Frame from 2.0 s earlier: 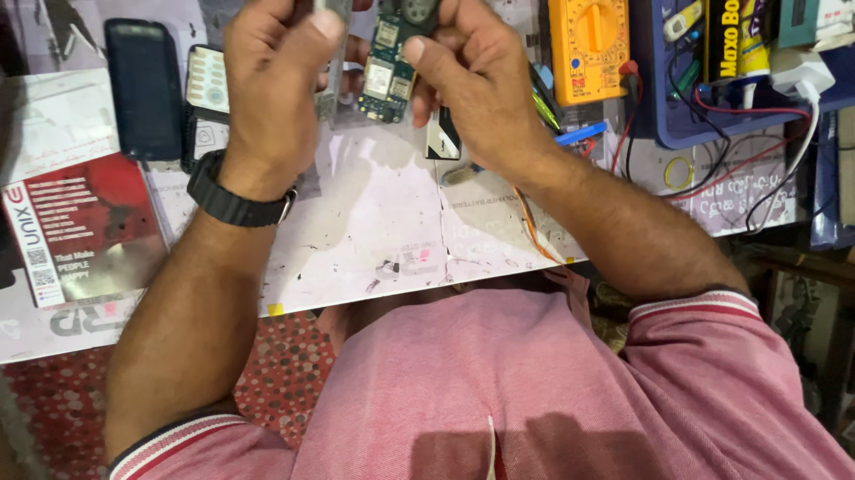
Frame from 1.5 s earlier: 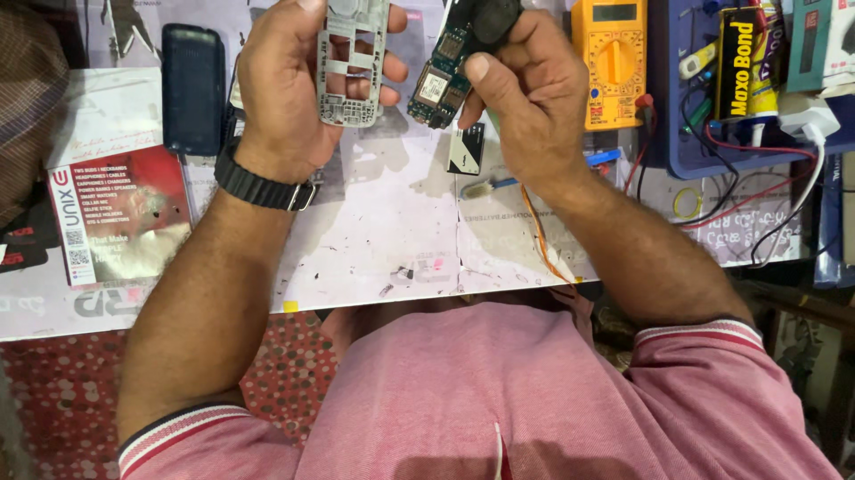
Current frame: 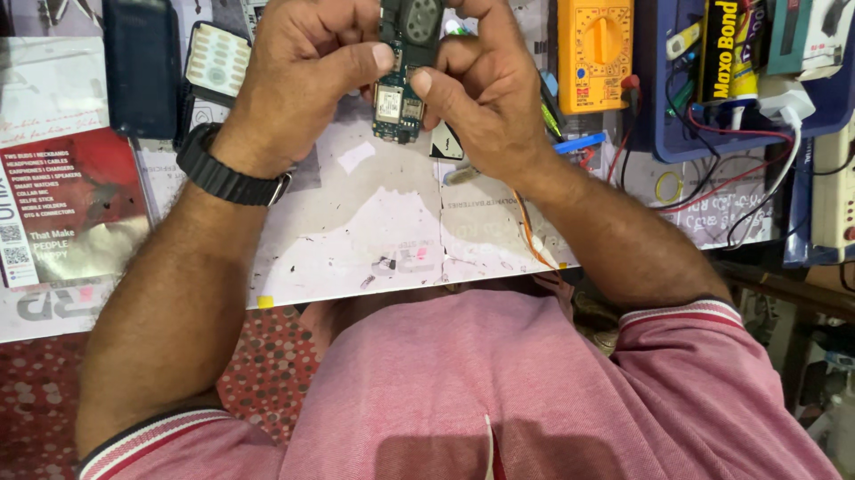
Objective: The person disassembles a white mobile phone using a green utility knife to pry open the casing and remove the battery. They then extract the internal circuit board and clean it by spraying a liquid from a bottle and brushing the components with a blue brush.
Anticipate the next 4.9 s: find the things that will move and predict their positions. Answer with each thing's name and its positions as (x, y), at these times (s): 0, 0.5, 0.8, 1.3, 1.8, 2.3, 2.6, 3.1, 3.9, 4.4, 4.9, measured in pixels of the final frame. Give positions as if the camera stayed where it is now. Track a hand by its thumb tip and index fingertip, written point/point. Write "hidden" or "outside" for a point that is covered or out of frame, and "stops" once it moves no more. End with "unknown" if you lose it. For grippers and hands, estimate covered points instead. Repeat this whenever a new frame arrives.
green phone circuit board with screen: (405, 69) (400, 56) (401, 55) (403, 57) (402, 62) (402, 70) (404, 57) (422, 67) (381, 91) (381, 80) (377, 73)
left hand: (385, 52)/(382, 66) (380, 30)/(373, 46) (379, 29)/(375, 47) (377, 29)/(375, 51) (382, 30)/(382, 54) (380, 39)/(378, 60) (377, 31)/(381, 45) (397, 62)/(386, 67) (338, 71)/(360, 55) (328, 65)/(348, 56) (330, 57)/(353, 27)
right hand: (419, 74)/(435, 7) (418, 98)/(410, 52) (427, 88)/(411, 49) (427, 93)/(418, 54) (422, 106)/(417, 62) (427, 104)/(420, 61) (440, 68)/(421, 57) (450, 75)/(430, 58) (422, 104)/(400, 91) (424, 136)/(405, 89) (420, 128)/(423, 74)

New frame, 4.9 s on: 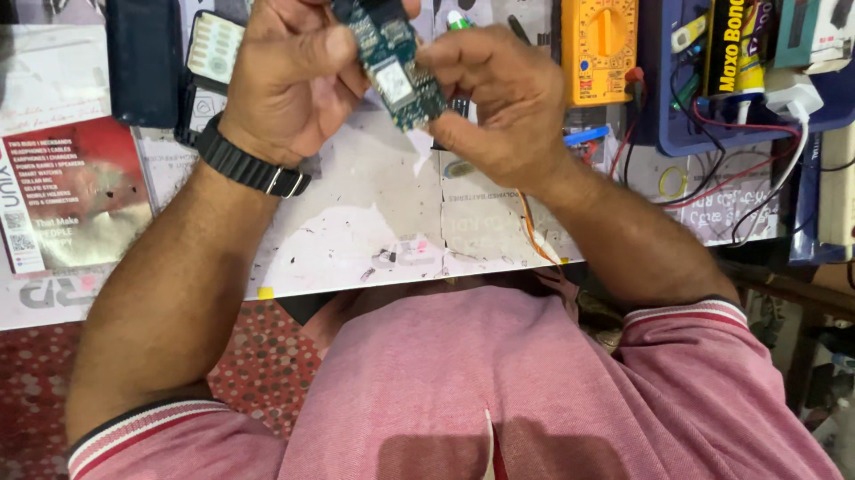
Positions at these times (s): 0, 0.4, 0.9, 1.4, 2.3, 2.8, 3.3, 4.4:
green phone circuit board with screen: (385, 56) (371, 82) (371, 75) (393, 24) (420, 22) (422, 22) (418, 29) (469, 33)
left hand: (338, 37)/(361, 8) (330, 73)/(361, 27) (335, 74)/(363, 13) (392, 51)/(373, 4) (394, 25)/outside (411, 42)/outside (412, 42)/outside (400, 78)/outside
right hand: (428, 115)/(432, 59) (418, 139)/(419, 88) (421, 132)/(416, 81) (404, 115)/(422, 58) (456, 70)/(416, 17) (473, 58)/(418, 26) (465, 67)/(421, 45) (523, 66)/(453, 54)

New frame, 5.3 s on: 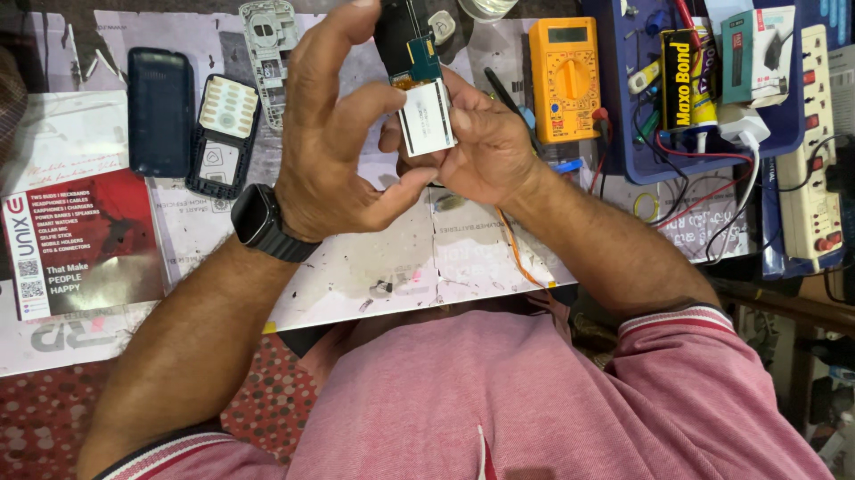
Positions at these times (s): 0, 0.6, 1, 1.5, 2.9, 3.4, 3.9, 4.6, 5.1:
green phone circuit board with screen: (417, 80) (404, 90) (401, 95) (420, 80) (347, 69) (321, 59) (319, 56) (288, 59) (279, 44)
clear spray bottle: (488, 5) (488, 5) (488, 5) (488, 5) (488, 5) (488, 5) (510, 154) (459, 95) (446, 81)
left hand: (427, 159)/(396, 97) (395, 115)/(358, 72) (362, 61)/(315, 32) (384, 85)/(365, 83) (311, 28)/(333, 31) (287, 13)/(317, 34) (285, 2)/(315, 17) outside/(269, 10) outside/(271, 17)
right hand: (466, 115)/(409, 81) (453, 123)/(405, 98) (453, 119)/(400, 99) (471, 99)/(415, 88) unknown

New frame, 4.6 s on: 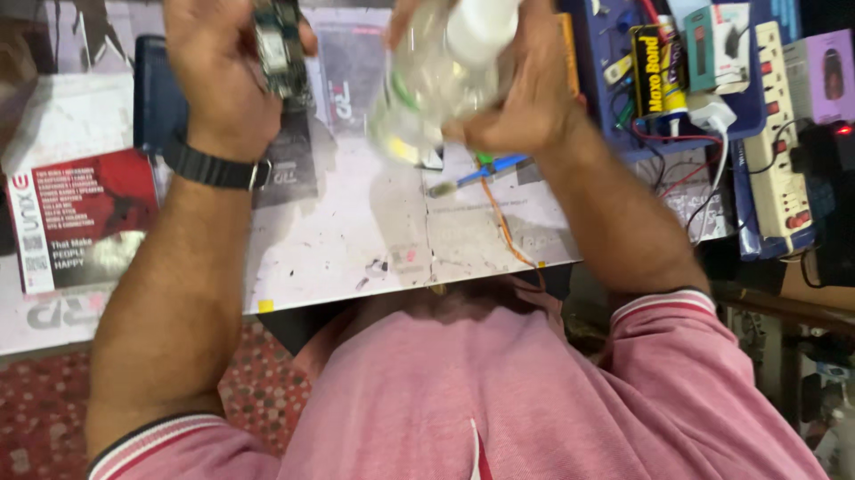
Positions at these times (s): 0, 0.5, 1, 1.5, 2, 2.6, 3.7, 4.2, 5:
green phone circuit board with screen: (281, 43) (272, 32) (292, 36) (299, 29) (299, 29) (320, 43) (321, 50) (326, 48) (329, 57)
clear spray bottle: (434, 80) (422, 69) (409, 58) (435, 148) (418, 89) (407, 96) (409, 93) (416, 75) (421, 58)
left hand: outside outside/(266, 8) outside/(293, 1) outside outside outside/(325, 9) (296, 5)/(324, 22) (303, 7)/(329, 25) (311, 13)/(336, 31)

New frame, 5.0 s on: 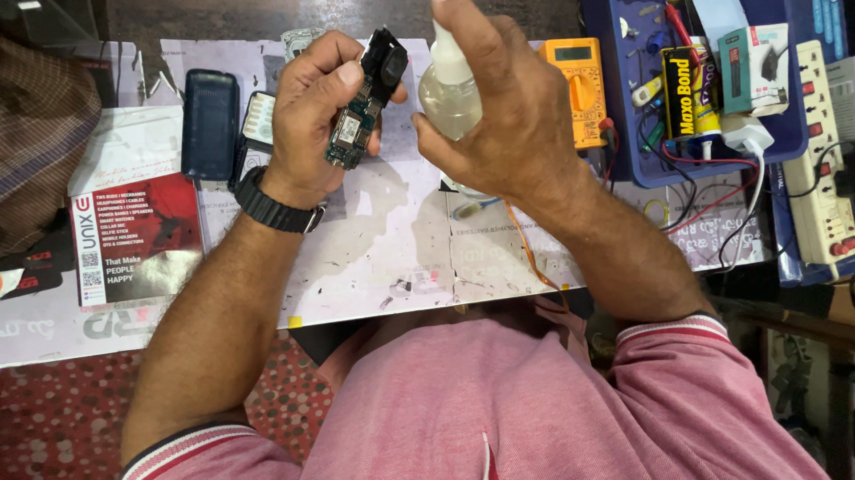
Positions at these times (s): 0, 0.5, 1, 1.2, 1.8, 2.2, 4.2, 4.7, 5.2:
green phone circuit board with screen: (365, 101) (351, 94) (348, 94) (351, 93) (349, 94) (347, 92) (333, 111) (328, 125) (319, 137)
clear spray bottle: (452, 93) (443, 113) (432, 132) (433, 130) (422, 150) (420, 154) hidden hidden hidden
left hand: (350, 64)/(372, 76) (329, 52)/(357, 60) (321, 51)/(358, 48) (325, 51)/(361, 49) (323, 53)/(361, 65) (321, 51)/(362, 64) (316, 69)/(336, 104) (304, 79)/(333, 108) (289, 90)/(322, 118)
right hand: (426, 114)/(453, 13) (418, 135)/(437, 32) (408, 152)/(418, 66) (407, 150)/(420, 62) (396, 170)/(396, 85) (395, 171)/(391, 91) unknown

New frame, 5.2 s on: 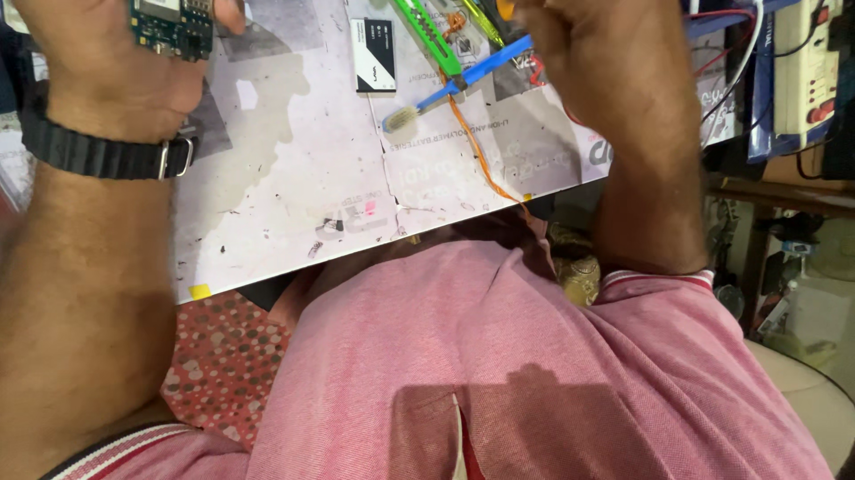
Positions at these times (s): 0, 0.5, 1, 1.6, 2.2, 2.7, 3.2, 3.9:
green phone circuit board with screen: (171, 19) outside outside outside outside outside stops
blue toothbrush: (464, 81) (465, 123) outside outside outside outside outside outside
right hand: (533, 7)/(527, 7) (494, 102)/(493, 84) outside outside outside outside outside outside

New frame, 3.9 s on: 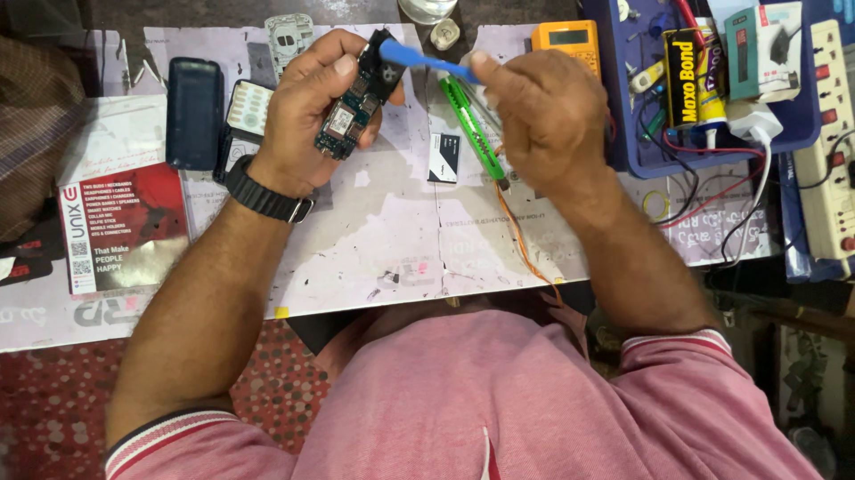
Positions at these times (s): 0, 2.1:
green phone circuit board with screen: (359, 96) (140, 155)
left hand: (346, 55)/(375, 63) (139, 131)/(178, 142)

